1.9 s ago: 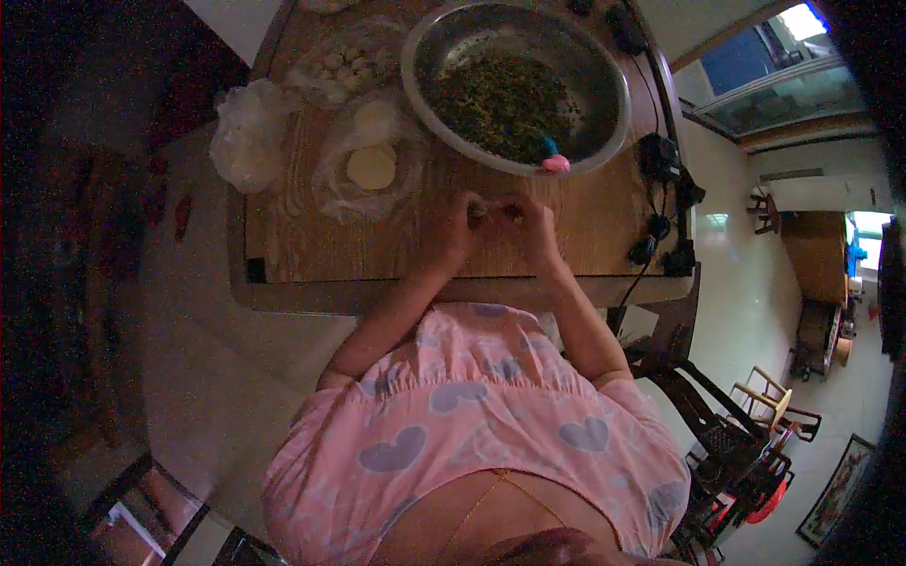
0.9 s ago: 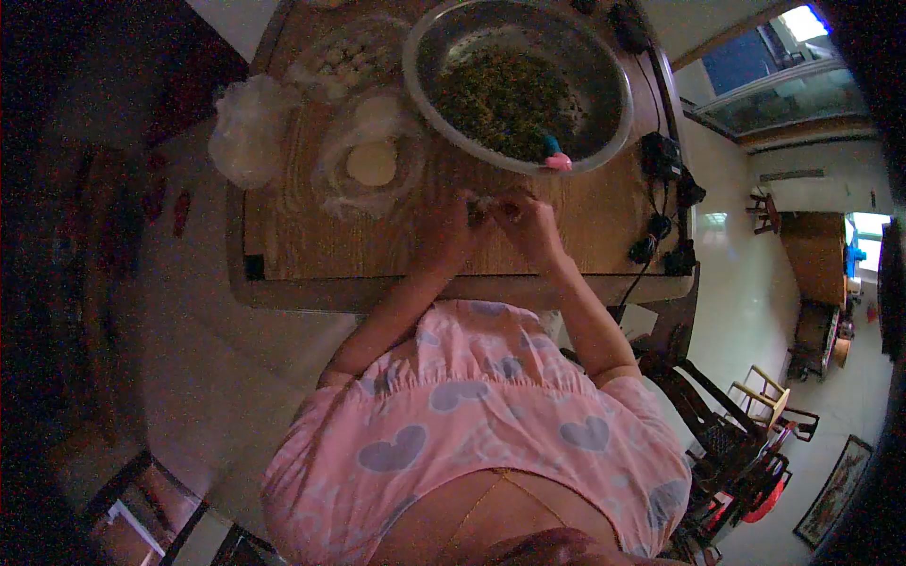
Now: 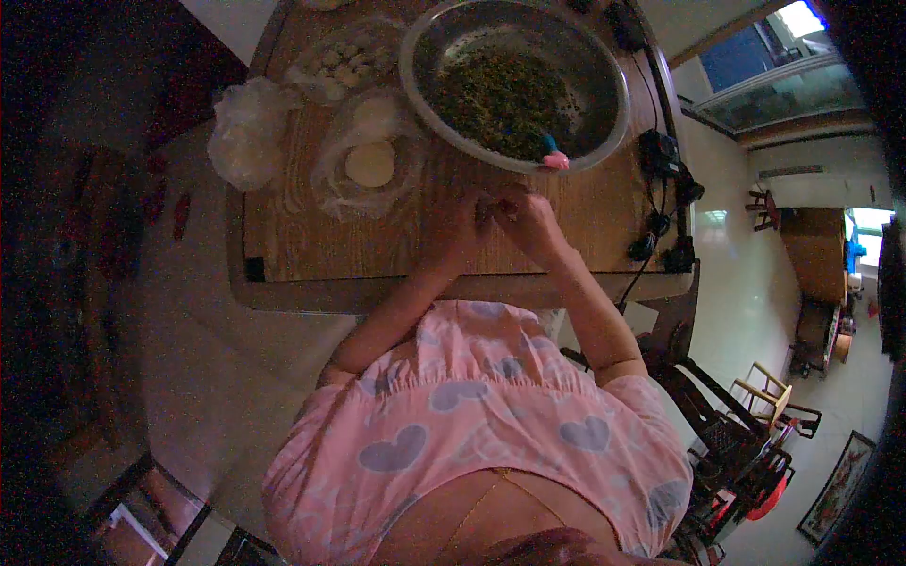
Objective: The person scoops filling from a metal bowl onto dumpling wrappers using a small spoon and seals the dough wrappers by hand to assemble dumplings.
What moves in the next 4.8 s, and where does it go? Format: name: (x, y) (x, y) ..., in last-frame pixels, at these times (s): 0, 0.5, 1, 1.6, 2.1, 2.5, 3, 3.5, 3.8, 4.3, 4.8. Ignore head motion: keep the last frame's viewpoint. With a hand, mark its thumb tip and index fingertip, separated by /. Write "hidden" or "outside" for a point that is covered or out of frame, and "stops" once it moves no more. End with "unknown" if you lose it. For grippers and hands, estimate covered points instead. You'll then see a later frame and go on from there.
left hand: (490, 215)/(483, 200) (487, 214)/(475, 191) (485, 208)/(483, 189) (487, 211)/(479, 198) (481, 205)/(487, 183) (485, 215)/(470, 187) (497, 208)/(496, 177) (481, 206)/(480, 178) (483, 211)/(485, 180) (487, 215)/(480, 194) (482, 214)/(472, 176)

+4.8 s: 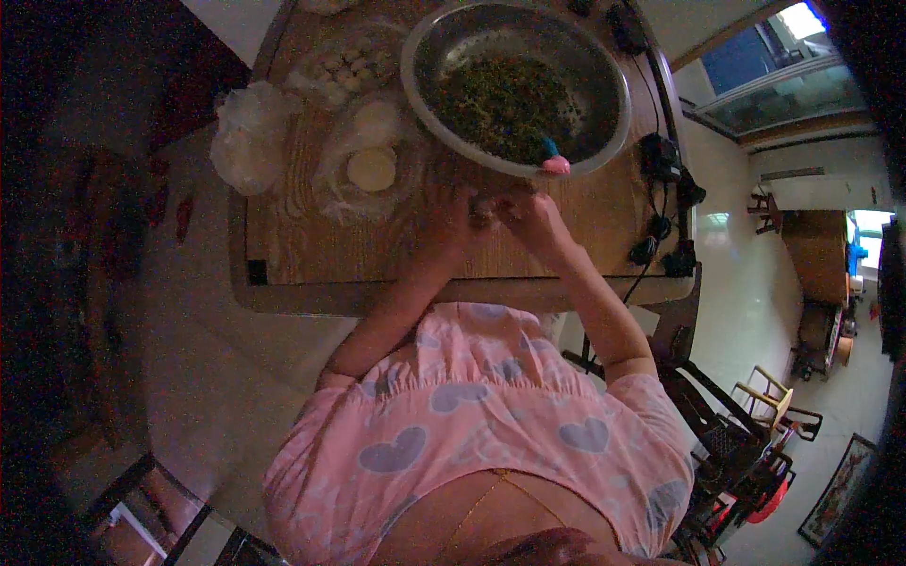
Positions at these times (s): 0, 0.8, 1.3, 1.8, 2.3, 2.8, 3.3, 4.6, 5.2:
left hand: (481, 220)/(471, 182) (483, 218)/(476, 182) (482, 212)/(483, 181) (485, 215)/(477, 182) (483, 201)/(485, 172) (485, 217)/(470, 184) (493, 208)/(475, 178) (484, 197)/(479, 187) (479, 192)/(475, 182)
right hand: (503, 212)/(496, 203) (508, 209)/(503, 199) (501, 209)/(496, 205) (505, 202)/(502, 191) (502, 200)/(496, 191) (521, 185)/(523, 174) (506, 192)/(508, 180) (508, 195)/(514, 188) (513, 195)/(515, 185)

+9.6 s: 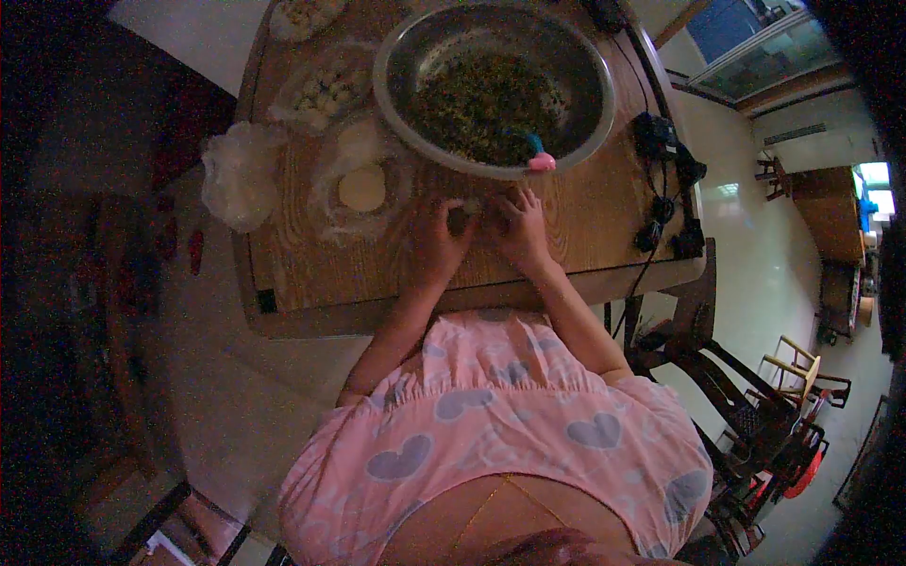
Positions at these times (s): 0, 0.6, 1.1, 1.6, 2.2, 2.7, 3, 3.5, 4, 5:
left hand: (473, 219)/(458, 203) (472, 225)/(460, 201) (467, 226)/(461, 204) (468, 225)/(460, 203) (466, 223)/(461, 203) (470, 224)/(471, 208) (471, 222)/(471, 208) (470, 221)/(470, 209) (463, 230)/(458, 219) (382, 173)/(374, 167)

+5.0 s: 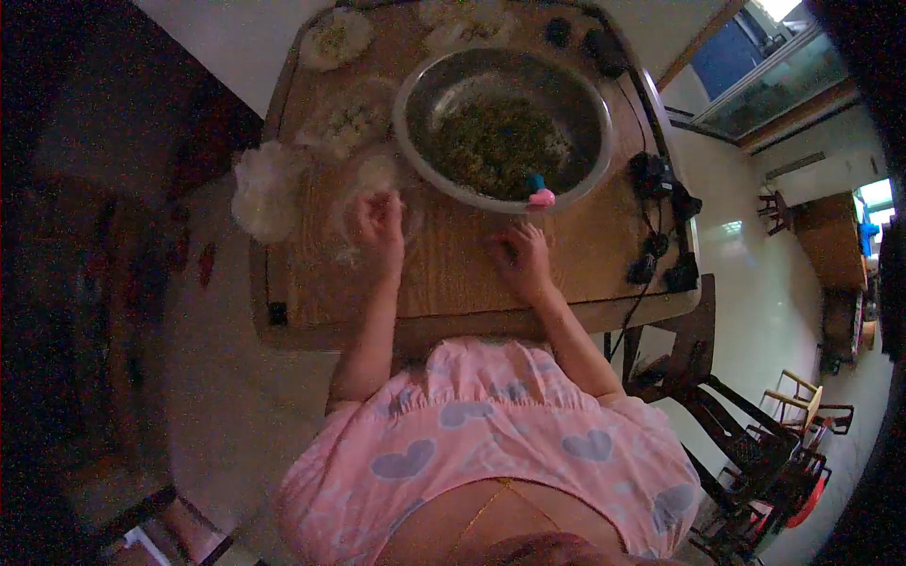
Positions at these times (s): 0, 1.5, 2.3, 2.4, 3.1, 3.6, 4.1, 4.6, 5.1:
round dough wrapper: (374, 214) (374, 214) (374, 214) (374, 214) (374, 214) (374, 213) (428, 220) (475, 236) (475, 243)
left hand: (392, 197)/(384, 190) (419, 72)/(417, 67) (369, 89)/(365, 76) (365, 103)/(360, 87) (376, 227)/(358, 212) (375, 220)/(354, 204) (428, 225)/(420, 215) (480, 244)/(468, 223) (480, 250)/(471, 238)

